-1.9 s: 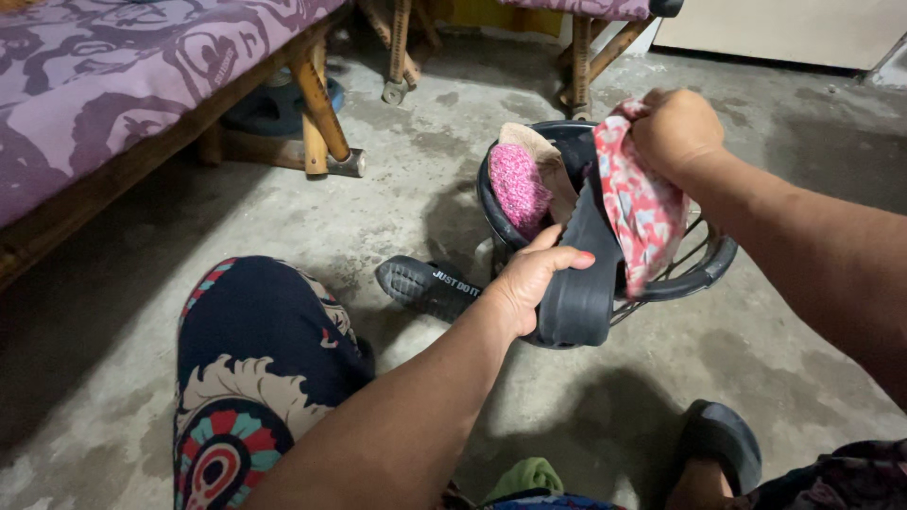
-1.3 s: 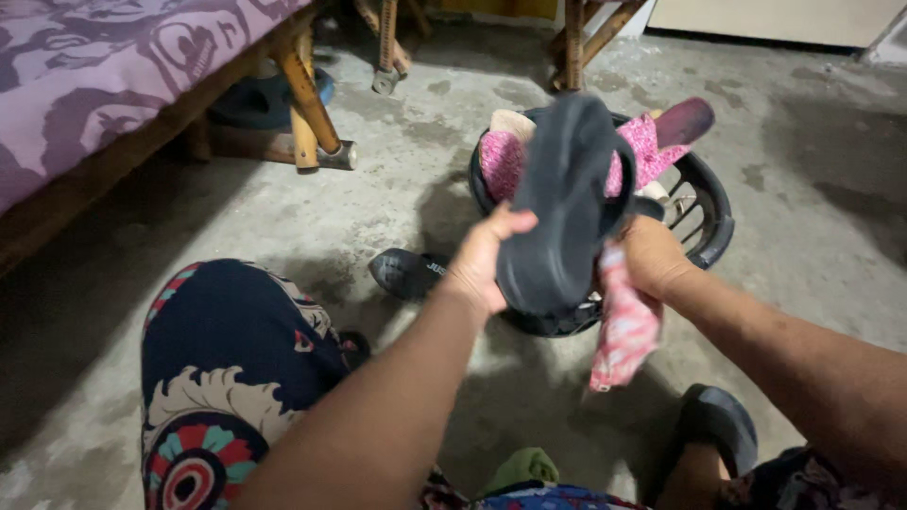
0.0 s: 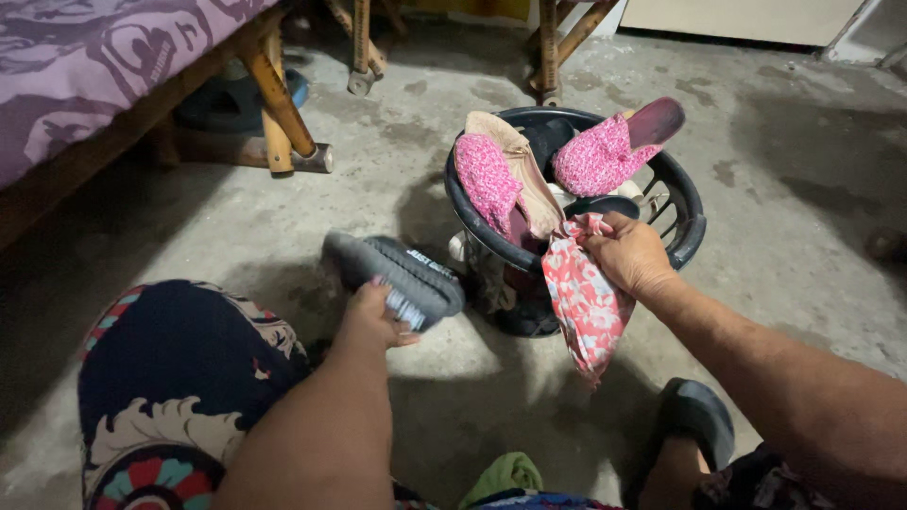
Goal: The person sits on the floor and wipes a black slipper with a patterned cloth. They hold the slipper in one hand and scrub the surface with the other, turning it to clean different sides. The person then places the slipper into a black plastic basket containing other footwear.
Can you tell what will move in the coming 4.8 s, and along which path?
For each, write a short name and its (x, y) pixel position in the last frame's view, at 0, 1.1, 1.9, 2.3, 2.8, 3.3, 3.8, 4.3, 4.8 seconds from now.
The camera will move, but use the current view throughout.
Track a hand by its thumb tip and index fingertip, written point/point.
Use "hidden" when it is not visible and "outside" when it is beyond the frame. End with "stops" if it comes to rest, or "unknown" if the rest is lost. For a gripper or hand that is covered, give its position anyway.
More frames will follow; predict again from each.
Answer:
red and white patterned cloth: (584, 297) (603, 283) (606, 277) (658, 279) (674, 267) (686, 244) (602, 246) (594, 273) (556, 282)
plain black slide slipper: (602, 211) (594, 217) (611, 207) (614, 195) (616, 175) (603, 177) (549, 229) (534, 259) (514, 244)
left hand: (389, 287)/(392, 288) (402, 314)/(398, 310) (432, 260)/(430, 252) (443, 233)/(439, 221) (524, 229)/(519, 214) (568, 267)/(548, 229) (550, 249)/(548, 224) (534, 255)/(512, 236) (531, 250)/(518, 234)
right hand: (581, 239)/(587, 230) (591, 238)/(605, 221) (607, 221)/(612, 220) (641, 218)/(642, 206) (651, 200)/(655, 185) (680, 178)/(669, 158) (606, 169)/(613, 144) (615, 205)/(612, 186) (577, 228)/(576, 203)

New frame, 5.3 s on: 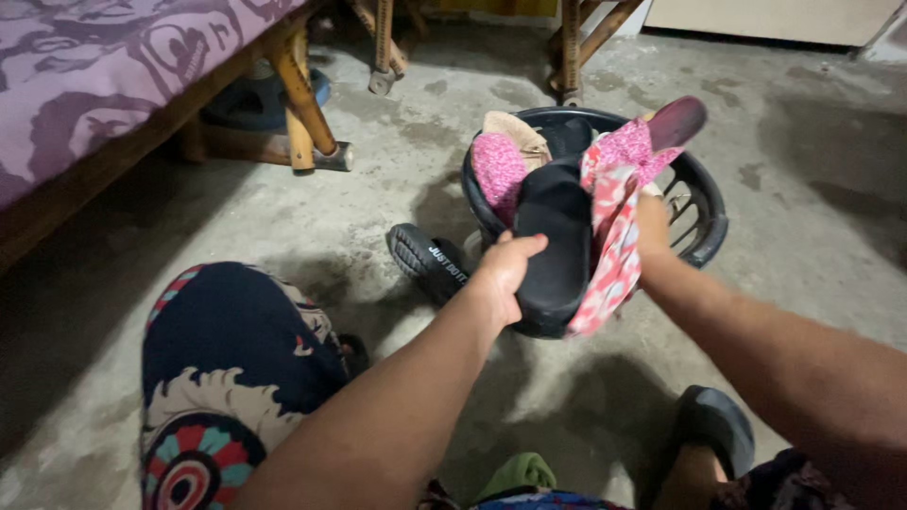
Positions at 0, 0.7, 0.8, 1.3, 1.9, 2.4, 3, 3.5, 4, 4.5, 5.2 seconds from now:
red and white patterned cloth: (611, 244) (608, 311) (613, 284) (598, 272) (639, 250) (588, 309) (634, 288) (615, 300) (644, 263) (630, 284) (629, 346)
plain black slide slipper: (554, 246) (550, 249) (557, 249) (548, 242) (578, 248) (540, 216) (579, 245) (568, 255) (573, 266) stops
left hand: (544, 237)/(541, 228) (540, 237)/(538, 230) (547, 238)/(540, 228) (540, 229)/(545, 226) (566, 241)/(570, 234) (533, 222)/(537, 216) (566, 240)/(563, 230) (559, 248)/(559, 237) (563, 262)/(554, 236) stops
right hand: (610, 200)/(609, 198) (606, 249)/(607, 245) (604, 230)/(611, 227) (599, 237)/(604, 220) (636, 183)/(642, 179) (581, 258)/(587, 243) (651, 211)/(649, 206) (619, 243)/(629, 221) (643, 201)/(651, 211) (631, 224)/(629, 233) (604, 293)/(609, 292)

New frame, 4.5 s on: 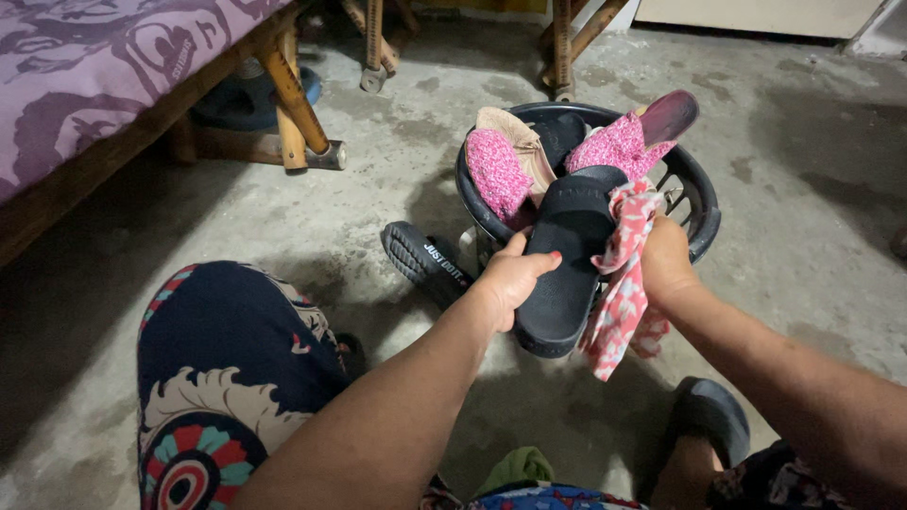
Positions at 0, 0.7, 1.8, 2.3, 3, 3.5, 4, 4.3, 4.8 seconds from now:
red and white patterned cloth: (624, 276) (624, 338) (617, 309) (631, 252) (619, 244) (623, 273) (610, 295) (612, 264) (606, 288)
plain black slide slipper: (567, 261) (568, 256) (557, 246) (560, 249) (561, 252) (567, 265) (563, 281) (567, 273) (561, 282)
left hand: (560, 254)/(551, 230) (554, 250)/(550, 234) (546, 241)/(548, 235) (548, 244)/(549, 235) (553, 244)/(552, 233) (562, 254)/(556, 232) (544, 250)/(552, 225) (566, 254)/(547, 228) (539, 259)/(550, 252)
right hand: (624, 216)/(622, 226) (598, 286)/(603, 284) (623, 225)/(617, 220) (630, 193)/(627, 184) (616, 167)/(615, 150) (606, 184)/(605, 173) (552, 218)/(550, 198) (585, 174)/(597, 169) (526, 215)/(523, 195)

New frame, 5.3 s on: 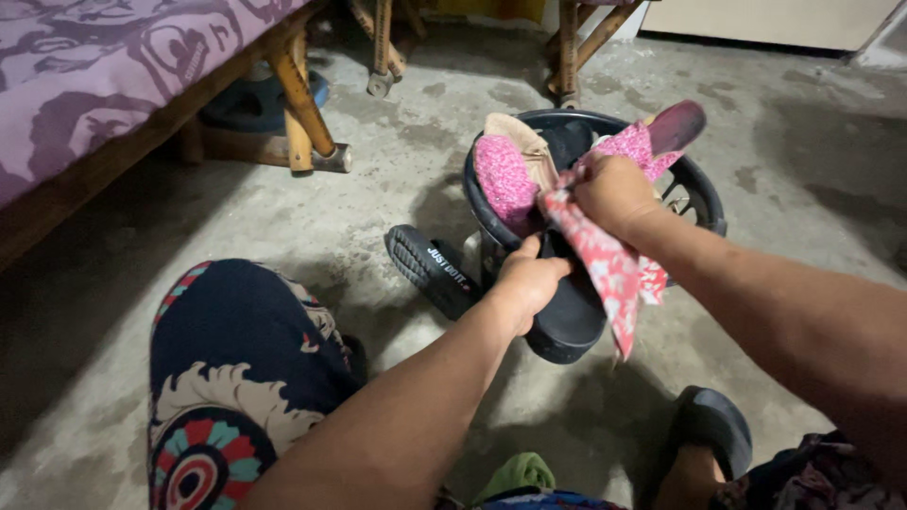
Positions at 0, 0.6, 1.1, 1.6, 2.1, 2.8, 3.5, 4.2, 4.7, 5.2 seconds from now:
red and white patterned cloth: (607, 262) (601, 277) (633, 246) (646, 258) (610, 343) (595, 342) (590, 338) (623, 300) (591, 309) (639, 297)
plain black slide slipper: (571, 283) (568, 287) (572, 270) (580, 266) (569, 257) (541, 209) (539, 202) (573, 214) (543, 199) (589, 229)
left hand: (567, 263)/(547, 235) (556, 267)/(556, 253) (571, 261)/(557, 233) (570, 261)/(549, 234) (558, 252)/(551, 234) (533, 208)/(504, 201) (529, 205)/(513, 202) (562, 208)/(553, 198) (531, 203)/(527, 203) (577, 220)/(579, 213)
right hand: (575, 186)/(581, 175) (527, 204)/(536, 193) (633, 165)/(648, 166) (640, 260)/(642, 225) (608, 284)/(600, 266) (605, 264)/(594, 263) (600, 258)/(595, 258) (657, 211)/(630, 209) (595, 246)/(594, 217) (647, 209)/(646, 204)

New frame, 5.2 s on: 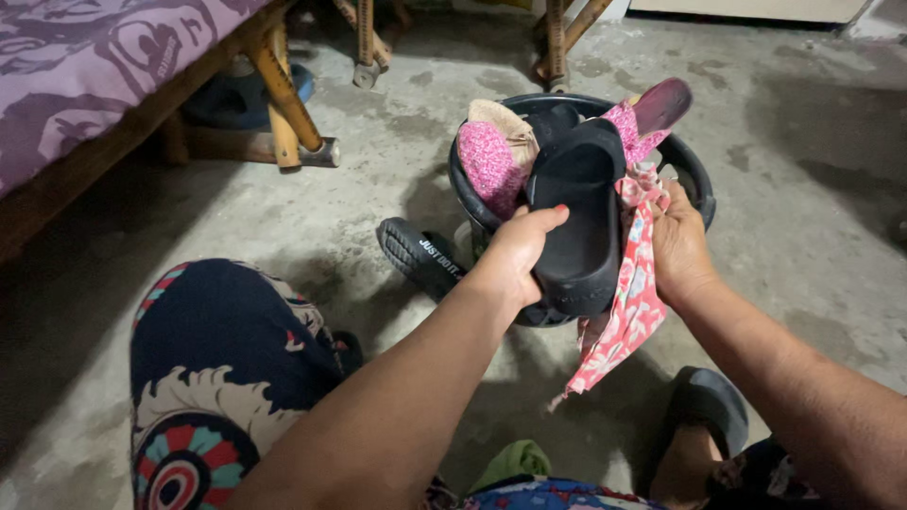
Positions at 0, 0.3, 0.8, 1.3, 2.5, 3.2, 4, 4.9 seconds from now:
red and white patterned cloth: (628, 283) (610, 293) (585, 294) (615, 296) (626, 322) (625, 344) (569, 261) (588, 292)
plain black slide slipper: (577, 217) (563, 215) (551, 213) (573, 235) (571, 228) (555, 220) (542, 225) (550, 216)
left hand: (563, 207)/(566, 201) (556, 206)/(572, 211) (543, 203)/(561, 215) (561, 222)/(564, 219) (551, 198)/(547, 203) (537, 187)/(567, 190) (529, 172)/(553, 179) (545, 196)/(561, 199)
right hand: (634, 194)/(634, 189) (625, 202)/(616, 186) (603, 218)/(607, 184) (630, 210)/(623, 183) (599, 230)/(598, 231) (600, 241)/(591, 235) (580, 245)/(584, 206) (558, 219)/(550, 221)

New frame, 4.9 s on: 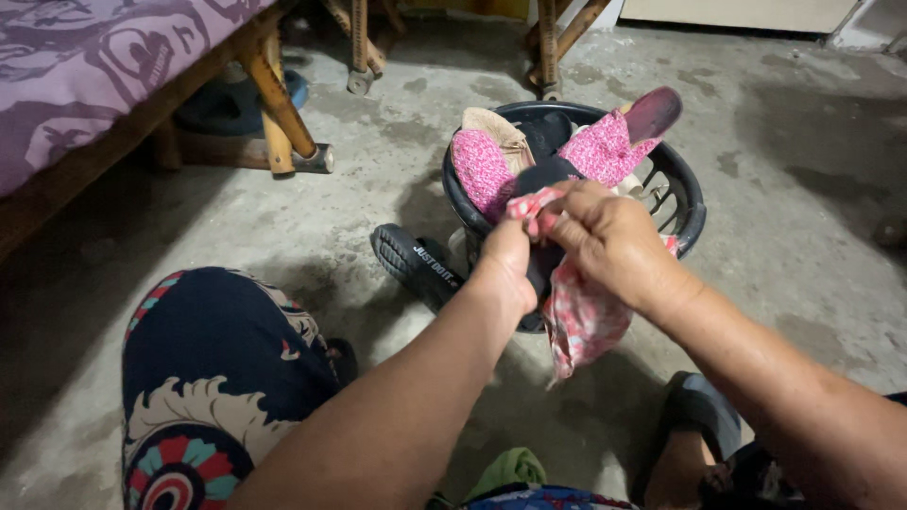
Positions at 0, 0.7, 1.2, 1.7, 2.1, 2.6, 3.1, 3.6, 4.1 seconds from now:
red and white patterned cloth: (581, 295) (576, 290) (589, 294) (586, 325) (590, 268) (604, 313) (588, 277) (590, 316) (588, 283)
plain black slide slipper: (543, 220) (537, 189) (560, 209) (560, 217) (545, 245) (549, 231) (541, 248) (552, 223) (545, 226)
left hand: (538, 200)/(554, 203) (514, 170)/(512, 166) (551, 205)/(543, 190) (535, 207)/(552, 210) (546, 194)/(557, 196) (533, 198)/(554, 203) (533, 201)/(544, 207) (533, 203)/(544, 212) (537, 197)/(551, 200)
right hand: (550, 223)/(543, 225) (555, 248)/(552, 237) (582, 227)/(576, 212) (558, 272)/(550, 226) (574, 209)/(563, 193) (568, 256)/(540, 207) (566, 204)/(551, 191) (562, 235)/(547, 214) (563, 215)/(548, 198)

